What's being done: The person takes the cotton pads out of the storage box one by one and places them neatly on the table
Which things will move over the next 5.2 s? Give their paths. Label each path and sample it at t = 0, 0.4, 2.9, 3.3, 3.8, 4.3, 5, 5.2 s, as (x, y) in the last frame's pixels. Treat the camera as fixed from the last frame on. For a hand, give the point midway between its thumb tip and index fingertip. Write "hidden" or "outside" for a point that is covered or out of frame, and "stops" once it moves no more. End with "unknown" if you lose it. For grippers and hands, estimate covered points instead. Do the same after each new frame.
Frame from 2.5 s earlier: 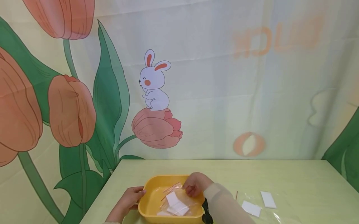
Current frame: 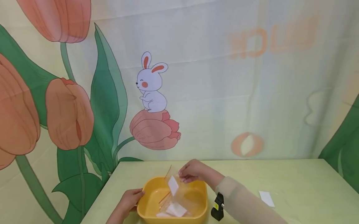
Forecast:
clear zip bag with white cotton pad: (174, 185) (179, 179) (266, 198) stops
right hand: (175, 167) (181, 163) (260, 184) (262, 187) (261, 188) (263, 183) (247, 153) (233, 143)

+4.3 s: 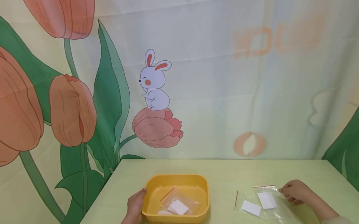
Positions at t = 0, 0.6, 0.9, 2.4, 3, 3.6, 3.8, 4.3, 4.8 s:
right hand: (265, 183) (250, 153) (235, 143) (186, 144) (175, 162) (174, 173) (175, 176) (179, 184) (178, 186)

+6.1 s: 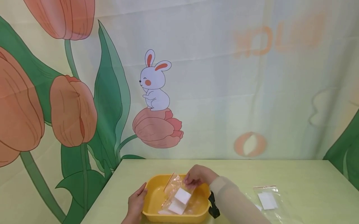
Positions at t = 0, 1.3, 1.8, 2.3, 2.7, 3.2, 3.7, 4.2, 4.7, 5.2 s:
clear zip bag with white cotton pad: (182, 195) (197, 179) (217, 177) (233, 184) (239, 188) (244, 191) (247, 193) (247, 195) stops
right hand: (180, 175) (195, 161) (212, 161) (228, 169) (234, 173) (239, 176) (242, 178) (242, 179) (244, 179) (248, 179)

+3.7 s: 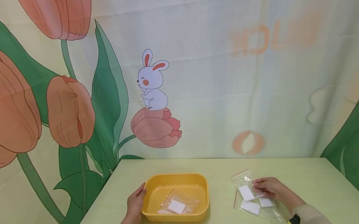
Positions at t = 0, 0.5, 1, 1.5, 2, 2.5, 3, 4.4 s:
right hand: (240, 176) (241, 177) (243, 178) (246, 177) (248, 175) (246, 151) (221, 143) (171, 170)

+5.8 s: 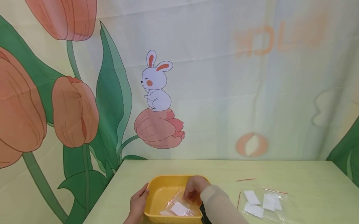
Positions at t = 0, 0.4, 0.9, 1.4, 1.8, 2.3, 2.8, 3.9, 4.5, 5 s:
clear zip bag with white cotton pad: (179, 208) (180, 208) (181, 202) (184, 192) (185, 183) (193, 176) (210, 169) (250, 186) (256, 191) (257, 193)
right hand: (180, 189) (179, 187) (177, 181) (179, 172) (179, 165) (188, 158) (205, 152) (240, 168) (252, 177) unknown

